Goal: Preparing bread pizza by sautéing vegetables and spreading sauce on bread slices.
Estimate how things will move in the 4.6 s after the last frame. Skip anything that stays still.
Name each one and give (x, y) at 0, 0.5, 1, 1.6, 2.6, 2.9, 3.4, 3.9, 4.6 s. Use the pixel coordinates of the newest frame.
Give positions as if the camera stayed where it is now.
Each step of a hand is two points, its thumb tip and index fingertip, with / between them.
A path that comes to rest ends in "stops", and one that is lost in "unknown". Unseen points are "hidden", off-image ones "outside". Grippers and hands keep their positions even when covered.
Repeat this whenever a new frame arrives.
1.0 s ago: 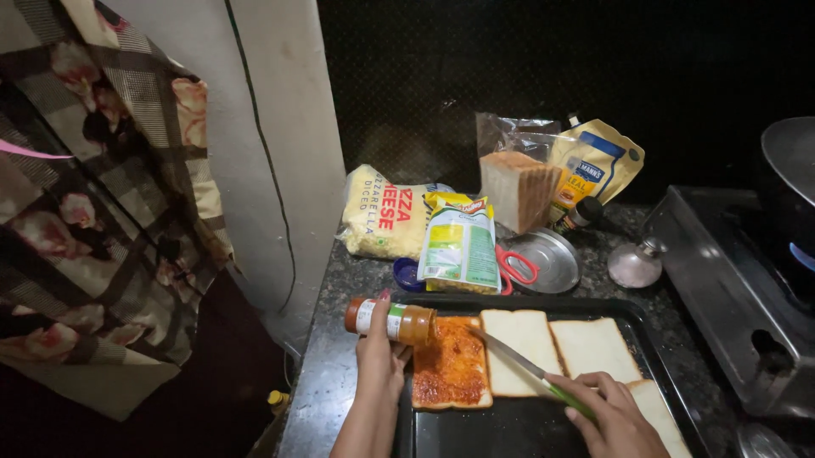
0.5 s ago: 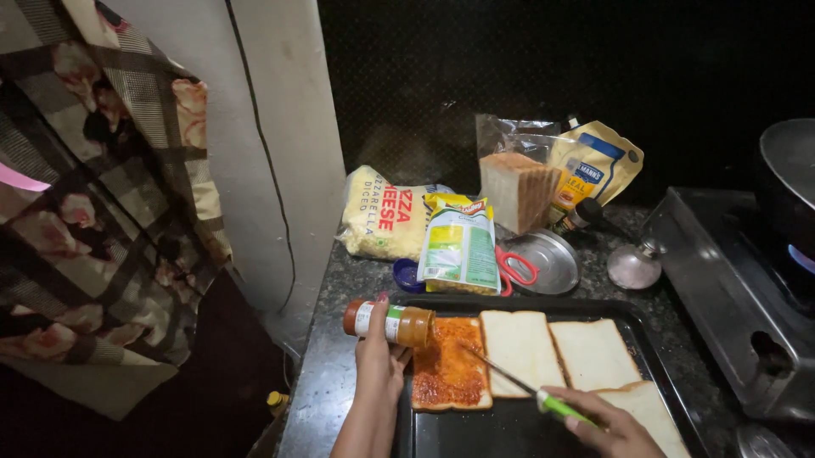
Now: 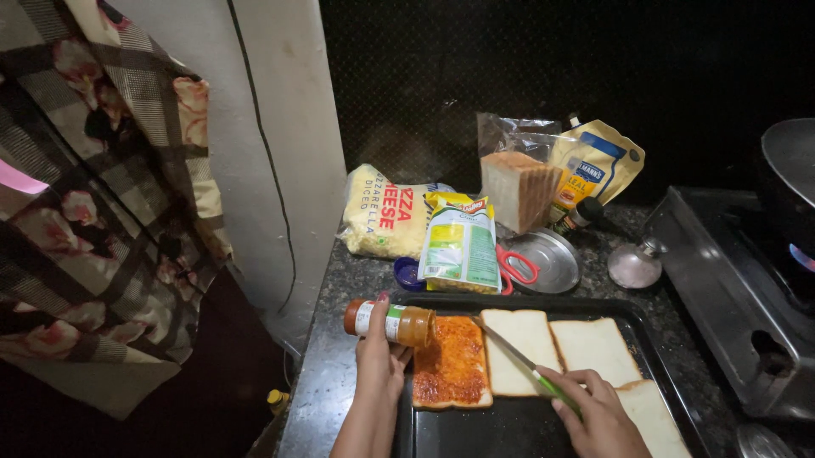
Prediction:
glass jar of red sauce: (390, 322) (391, 325) (386, 325) (386, 326) (383, 327) (376, 327) stops
green-handled knife: (528, 365) (531, 386) (536, 433) (549, 428) (524, 433) (510, 423) (488, 374) (488, 370) (482, 360)
left hand: (382, 303)/(392, 312) (382, 305)/(389, 312) (379, 306)/(390, 313) (377, 310)/(387, 315) (374, 311)/(383, 316) (365, 310)/(378, 313) (357, 306)/(369, 309) stops
right hand: (556, 405)/(541, 367) (570, 425)/(550, 386) outside/(557, 434) (598, 455)/(574, 442) outside/(539, 429) (551, 455)/(525, 423) (522, 422)/(498, 383) (523, 413)/(498, 374) (510, 379)/(497, 362)

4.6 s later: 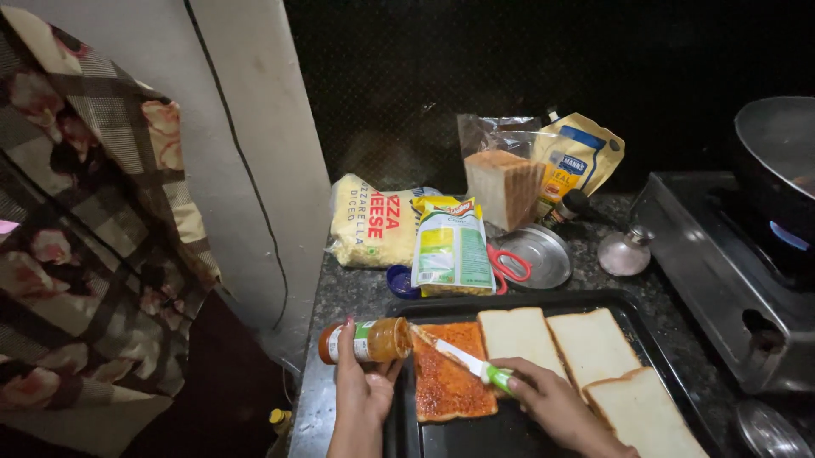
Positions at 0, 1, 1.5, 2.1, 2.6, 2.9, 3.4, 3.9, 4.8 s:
glass jar of red sauce: (365, 341) (368, 341) (373, 328) (442, 319) (441, 312) (426, 307) (390, 289) (351, 295) (335, 305)
green-handled knife: (478, 366) (463, 377) (520, 376) (494, 360) (556, 359) (584, 365) (570, 378) (571, 387) (600, 368)
left hand: (349, 324)/(365, 326) (350, 325)/(367, 327) (360, 315)/(367, 308) (444, 306)/(443, 297) (431, 295)/(441, 292) (411, 290)/(425, 292) (356, 285)/(394, 281) (336, 291)/(359, 273) (330, 317)/(349, 293)
right hand: (507, 383)/(493, 367) (494, 422)/(467, 382) (564, 401)/(540, 367) (533, 379)/(516, 361) (606, 382)/(583, 365) (639, 392)/(615, 372) (611, 394)/(595, 381) (624, 408)/(613, 380) (707, 324)/(689, 298)

